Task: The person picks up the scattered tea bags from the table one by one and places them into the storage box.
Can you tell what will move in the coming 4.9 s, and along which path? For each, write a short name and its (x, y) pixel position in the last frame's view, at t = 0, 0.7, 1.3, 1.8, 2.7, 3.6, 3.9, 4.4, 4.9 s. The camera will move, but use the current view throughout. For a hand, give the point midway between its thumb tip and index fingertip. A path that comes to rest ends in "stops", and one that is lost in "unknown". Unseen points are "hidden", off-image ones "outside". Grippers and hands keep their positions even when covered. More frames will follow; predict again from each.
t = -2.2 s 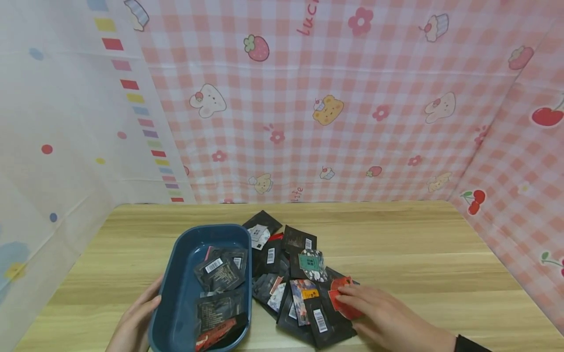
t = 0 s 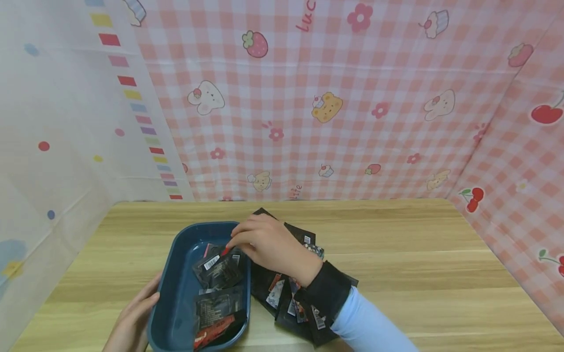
black tea bag with green label: (315, 253) (315, 253) (315, 253) (315, 253) (305, 260) (294, 249) (282, 244) (235, 261) (197, 310)
right hand: (234, 244) (231, 261) (242, 245) (277, 231) (305, 251) (296, 243) (287, 239) (245, 254) (204, 301)

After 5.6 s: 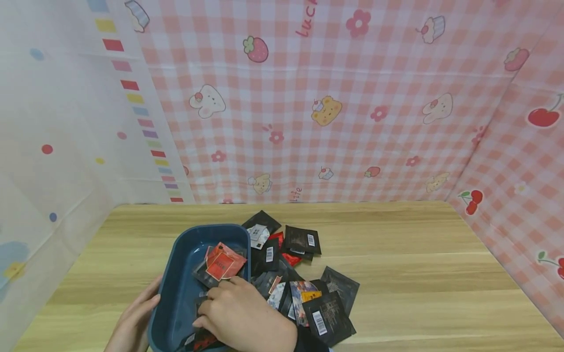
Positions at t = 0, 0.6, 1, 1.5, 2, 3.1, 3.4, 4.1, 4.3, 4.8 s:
black tea bag with dark red label: (302, 241) (302, 241) (301, 240) (301, 240) (302, 240) (302, 233) (299, 228) (258, 238) (232, 254) (198, 301)
right hand: (201, 315) (232, 269) (271, 239) (302, 234) (302, 241) (307, 229) (304, 224) (266, 234) (249, 250) (211, 292)

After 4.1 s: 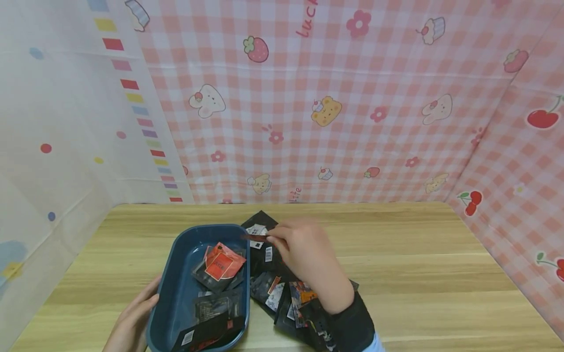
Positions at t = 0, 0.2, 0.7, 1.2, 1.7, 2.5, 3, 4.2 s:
black tea bag with dark red label: (257, 238) (232, 254) (196, 302) (187, 330) (196, 323) (210, 323) stops
right hand: (266, 235) (248, 250) (210, 292) (202, 326) (200, 326) (243, 256) (272, 239) (298, 250)

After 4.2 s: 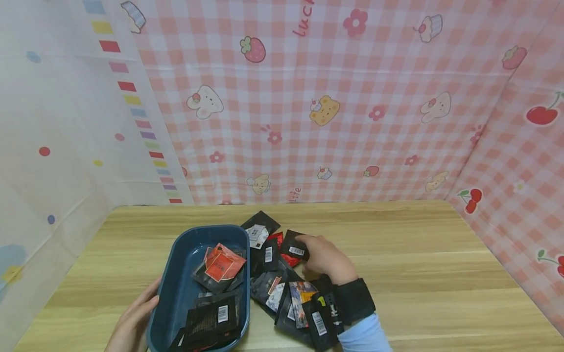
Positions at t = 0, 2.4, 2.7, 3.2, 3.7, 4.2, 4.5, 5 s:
black tea bag with barcode: (295, 245) (202, 300) (188, 320) (189, 324) (190, 324) (196, 324) stops
right hand: (298, 250) (215, 287) (198, 319) (195, 331) (195, 327) (210, 306) (219, 298) (248, 305)

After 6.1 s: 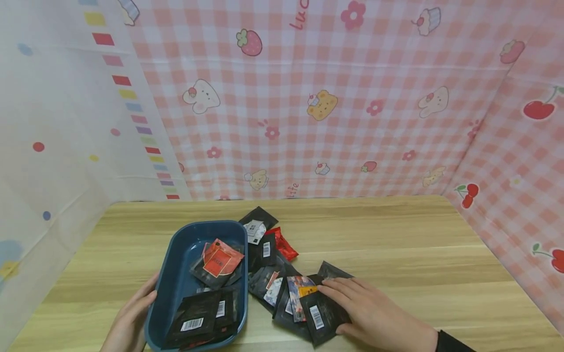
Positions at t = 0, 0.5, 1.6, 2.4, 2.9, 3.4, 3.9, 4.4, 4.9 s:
black tea bag with pink label: (324, 316) (325, 318) (285, 324) (231, 296) (205, 301) (205, 307) (217, 291) stops
right hand: (322, 304) (323, 305) (293, 313) (245, 282) (216, 291) (215, 306) (221, 297) (263, 275) (293, 277)

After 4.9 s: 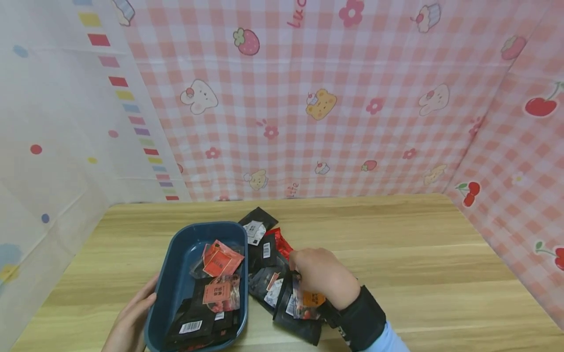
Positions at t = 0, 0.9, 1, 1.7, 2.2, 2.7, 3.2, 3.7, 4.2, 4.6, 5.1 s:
black tea bag with yellow label: (308, 298) (310, 297) (310, 298) (300, 270) (282, 258) (240, 261) (209, 304) (200, 312) (201, 302) stops
right hand: (294, 278) (297, 285) (297, 284) (294, 260) (283, 250) (241, 266) (210, 315) (210, 321) (215, 313) (239, 283) (279, 273)

